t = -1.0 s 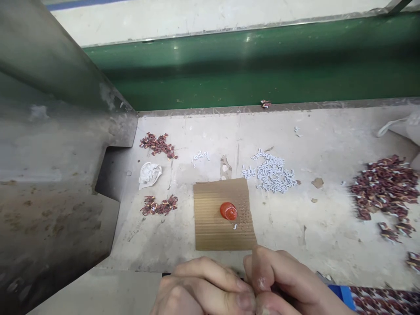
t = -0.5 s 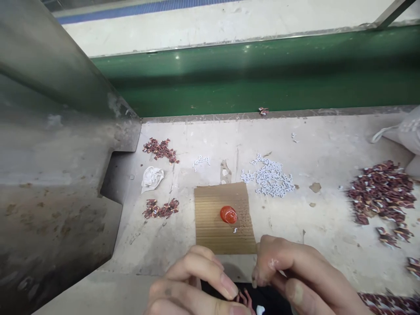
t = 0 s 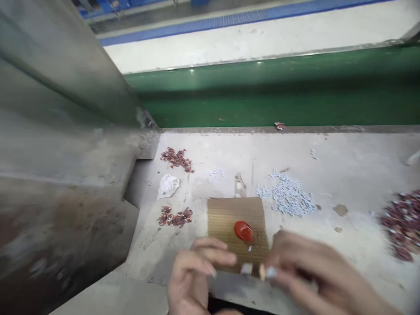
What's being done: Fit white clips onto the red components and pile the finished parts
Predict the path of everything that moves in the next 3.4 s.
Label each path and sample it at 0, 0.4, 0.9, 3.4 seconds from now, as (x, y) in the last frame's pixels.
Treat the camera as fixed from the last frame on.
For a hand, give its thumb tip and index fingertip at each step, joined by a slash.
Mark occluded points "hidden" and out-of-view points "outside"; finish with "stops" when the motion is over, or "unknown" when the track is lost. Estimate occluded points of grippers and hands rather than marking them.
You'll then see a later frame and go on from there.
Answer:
red component: (280, 157) (282, 117) (304, 113) (304, 113)
red component: hidden hidden (154, 226) (211, 258)
left hand: (212, 308)/(206, 276) (162, 225)/(161, 213) (162, 227)/(161, 224) (223, 265)/(225, 236)

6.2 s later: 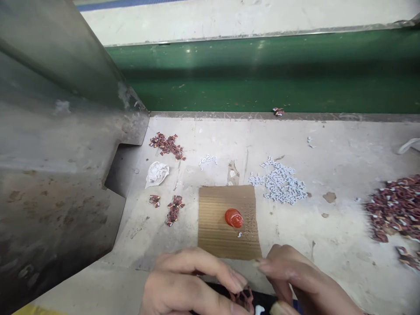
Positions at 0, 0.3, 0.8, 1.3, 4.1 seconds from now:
red component: (245, 300) (245, 304) (279, 113) (291, 99) (291, 99)
red component: hidden hidden hidden (176, 216) (197, 269)
left hand: outside outside (168, 220)/(167, 212) (169, 226)/(175, 218) (219, 273)/(229, 253)

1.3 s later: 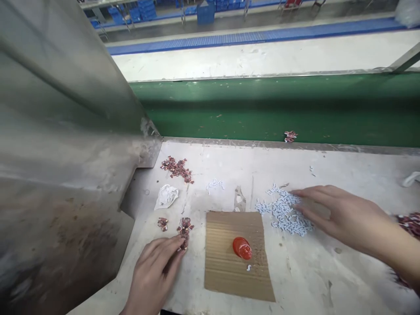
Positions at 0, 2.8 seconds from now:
red component: (184, 242) (209, 307)
left hand: (176, 253)/(182, 244) (232, 314)/(241, 290)

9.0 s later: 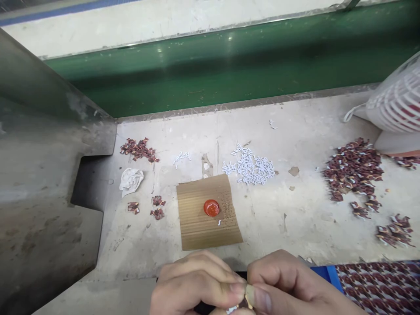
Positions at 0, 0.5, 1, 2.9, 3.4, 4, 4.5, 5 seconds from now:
red component: (241, 305) (233, 248) (225, 197) (306, 80) stops
red component: (133, 207) (133, 207) (133, 207) hidden hidden hidden hidden (197, 255)

